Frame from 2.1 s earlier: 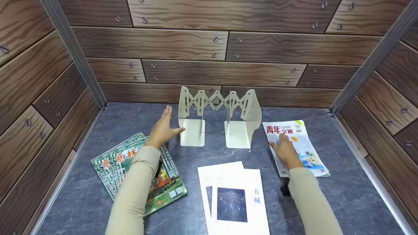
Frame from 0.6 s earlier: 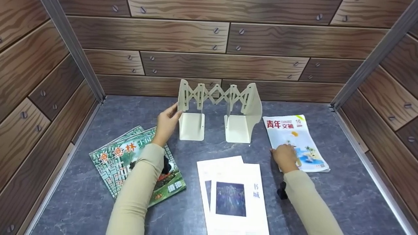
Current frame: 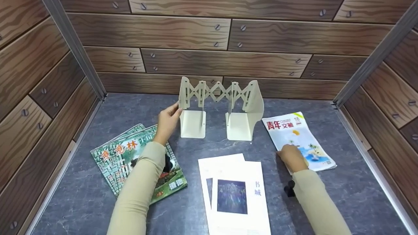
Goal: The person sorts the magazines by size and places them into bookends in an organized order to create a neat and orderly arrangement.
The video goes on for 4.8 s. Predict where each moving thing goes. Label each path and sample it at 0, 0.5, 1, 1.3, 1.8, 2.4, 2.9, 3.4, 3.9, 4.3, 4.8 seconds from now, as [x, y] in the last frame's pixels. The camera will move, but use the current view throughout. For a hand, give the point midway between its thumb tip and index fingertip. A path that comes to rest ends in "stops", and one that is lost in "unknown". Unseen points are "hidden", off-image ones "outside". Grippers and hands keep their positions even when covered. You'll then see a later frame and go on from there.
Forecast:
white and blue magazines with red title: [298, 141] [300, 144] [300, 145] [302, 146] [305, 148] [288, 146] [284, 141] [287, 143] [281, 140] [270, 126] [263, 114]
right hand: [285, 159] [290, 165] [294, 161] [296, 161] [298, 158] [298, 166] [295, 168] [298, 167] [296, 164] [286, 151] [278, 138]

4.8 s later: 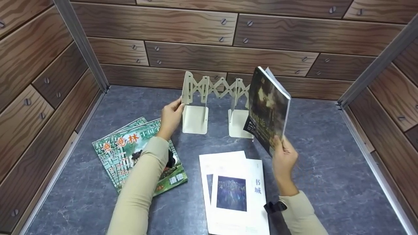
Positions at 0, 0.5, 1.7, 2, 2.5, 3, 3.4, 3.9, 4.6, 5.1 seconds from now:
white and blue magazines with red title: [266, 112] [259, 104] [248, 100] [247, 100] [245, 100] [243, 101] [243, 102] [241, 104] [241, 108] [241, 108]
right hand: [281, 137] [272, 128] [261, 124] [260, 123] [257, 121] [253, 124] [248, 125] [246, 126] [261, 124] [271, 120]

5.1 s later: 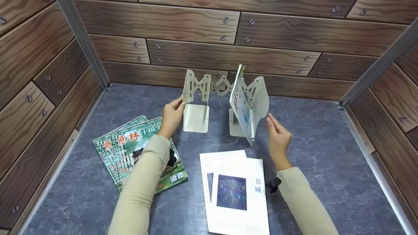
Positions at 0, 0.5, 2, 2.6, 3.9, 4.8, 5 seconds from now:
left hand: [191, 103] [191, 103] [202, 129] [219, 150] [219, 150] [224, 156] [226, 157]
right hand: [272, 120] [276, 108] [268, 110] stops

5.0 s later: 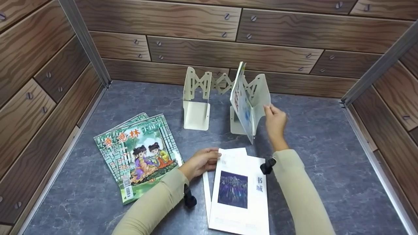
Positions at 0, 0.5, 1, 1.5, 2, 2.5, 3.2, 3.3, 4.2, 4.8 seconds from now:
white magazine with dark cover picture: [240, 191] [240, 191] [240, 190] [228, 181] [213, 163] [206, 146] [207, 124] [207, 121] [213, 105] [213, 100]
left hand: [227, 154] [234, 163] [234, 168] [221, 161] [204, 145] [198, 129] [201, 114] [203, 112] [212, 104] [216, 103]

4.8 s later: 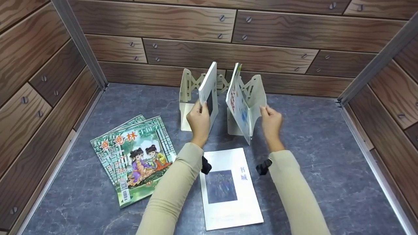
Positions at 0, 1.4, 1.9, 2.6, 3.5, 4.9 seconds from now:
left hand: [212, 105] [211, 105] [211, 116] [207, 148] [203, 150] [212, 157]

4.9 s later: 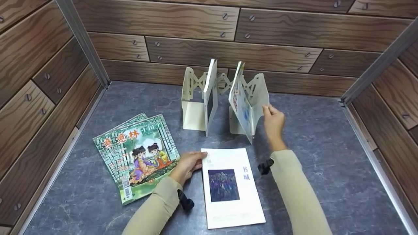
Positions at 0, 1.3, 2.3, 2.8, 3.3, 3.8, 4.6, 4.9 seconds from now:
white magazine with dark cover picture: [231, 185] [223, 171] [209, 135] [213, 120] [215, 106] [216, 100] [220, 97] [220, 95]
left hand: [213, 155] [209, 145] [201, 120] [209, 115] [212, 106] [215, 105] [218, 102] [218, 101]

